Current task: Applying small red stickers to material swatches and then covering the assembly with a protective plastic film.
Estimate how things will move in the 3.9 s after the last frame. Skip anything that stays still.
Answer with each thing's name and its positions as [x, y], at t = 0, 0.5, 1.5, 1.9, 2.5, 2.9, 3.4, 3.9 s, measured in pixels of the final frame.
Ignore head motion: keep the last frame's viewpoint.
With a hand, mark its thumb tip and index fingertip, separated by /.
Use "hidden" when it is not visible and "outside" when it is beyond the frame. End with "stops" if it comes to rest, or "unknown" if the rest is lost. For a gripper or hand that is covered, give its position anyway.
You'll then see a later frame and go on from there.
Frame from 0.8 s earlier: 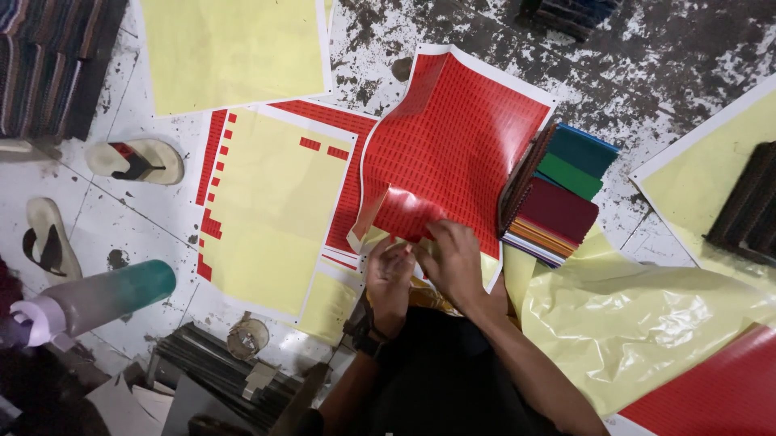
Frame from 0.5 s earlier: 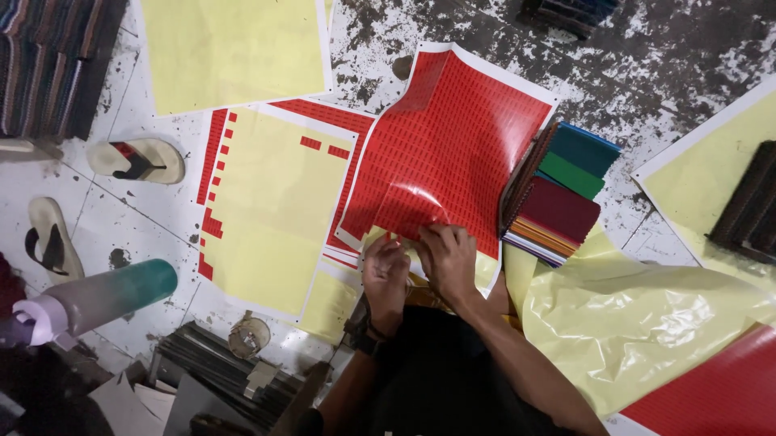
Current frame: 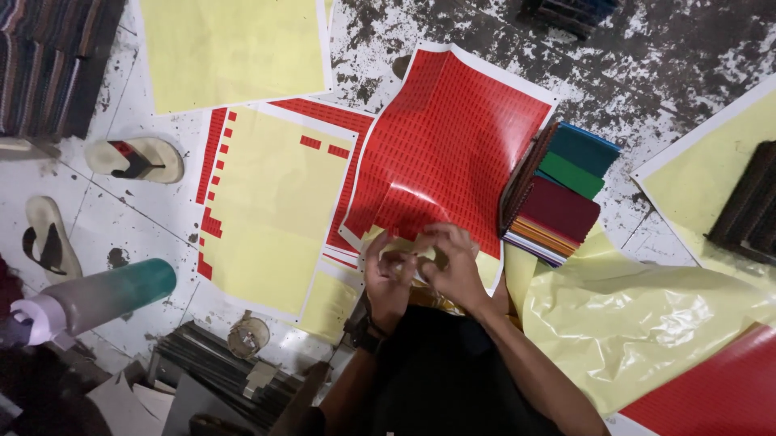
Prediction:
left hand: [415, 258]/[382, 230] [404, 254]/[377, 235] [402, 252]/[382, 232] [403, 254]/[384, 233] [408, 258]/[385, 236] [401, 252]/[369, 234] [393, 249]/[371, 238] [361, 247]/[347, 232]
right hand: [420, 264]/[418, 248] [412, 245]/[421, 219] [413, 243]/[413, 232] [420, 244]/[416, 232] [420, 249]/[419, 240] [409, 247]/[412, 227] [415, 240]/[413, 234] [404, 271]/[399, 263]

